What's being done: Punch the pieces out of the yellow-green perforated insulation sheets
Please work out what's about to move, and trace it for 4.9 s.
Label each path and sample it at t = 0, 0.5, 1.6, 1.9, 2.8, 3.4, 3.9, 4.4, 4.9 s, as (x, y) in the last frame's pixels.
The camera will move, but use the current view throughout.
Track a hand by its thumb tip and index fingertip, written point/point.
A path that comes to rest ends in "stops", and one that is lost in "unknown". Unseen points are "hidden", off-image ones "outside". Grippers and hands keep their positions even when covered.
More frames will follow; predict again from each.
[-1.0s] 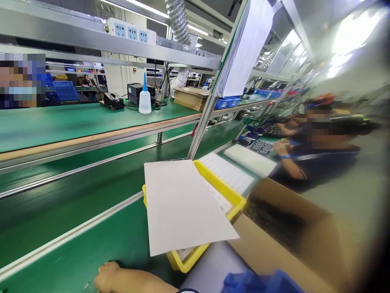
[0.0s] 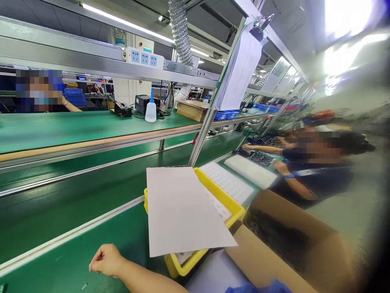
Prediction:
right hand: (88, 275)/(92, 269) (121, 220)/(122, 214) outside outside outside outside outside outside outside/(61, 288)

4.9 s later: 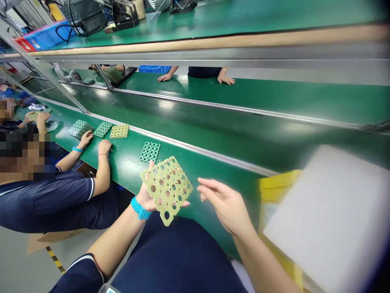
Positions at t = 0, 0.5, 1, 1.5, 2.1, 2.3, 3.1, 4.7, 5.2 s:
yellow-green perforated insulation sheet: (167, 188) (181, 197) (181, 199) (180, 198) (183, 196) (183, 196) (181, 190) (149, 181) (158, 183)
left hand: (153, 162)/(181, 169) (170, 164)/(197, 178) (171, 164)/(188, 185) (172, 164)/(195, 178) (174, 164)/(196, 177) (175, 164)/(194, 176) (174, 166)/(190, 172) (142, 161)/(160, 160) unknown
right hand: (201, 188)/(198, 181) (184, 191)/(182, 195) (180, 192)/(179, 194) (181, 191)/(179, 195) (183, 189)/(183, 193) (182, 189)/(181, 194) (178, 188)/(176, 195) (183, 181)/(185, 179) (186, 168)/(185, 171)

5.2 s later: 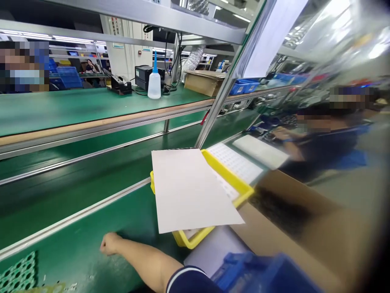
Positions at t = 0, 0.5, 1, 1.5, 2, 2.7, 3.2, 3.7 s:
right hand: (90, 241)/(92, 244) (103, 216)/(104, 213) (114, 219)/(112, 213) (94, 254)/(93, 253) outside outside outside outside

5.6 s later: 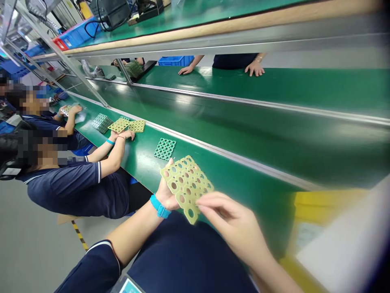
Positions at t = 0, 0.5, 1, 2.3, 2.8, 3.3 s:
yellow-green perforated insulation sheet: hidden hidden (187, 185) (183, 179) (154, 172) (178, 170)
right hand: (202, 206)/(199, 206) (196, 208)/(196, 207) (196, 205)/(197, 207) (196, 206)/(195, 190) (137, 188)/(130, 167) (197, 196)/(195, 189)

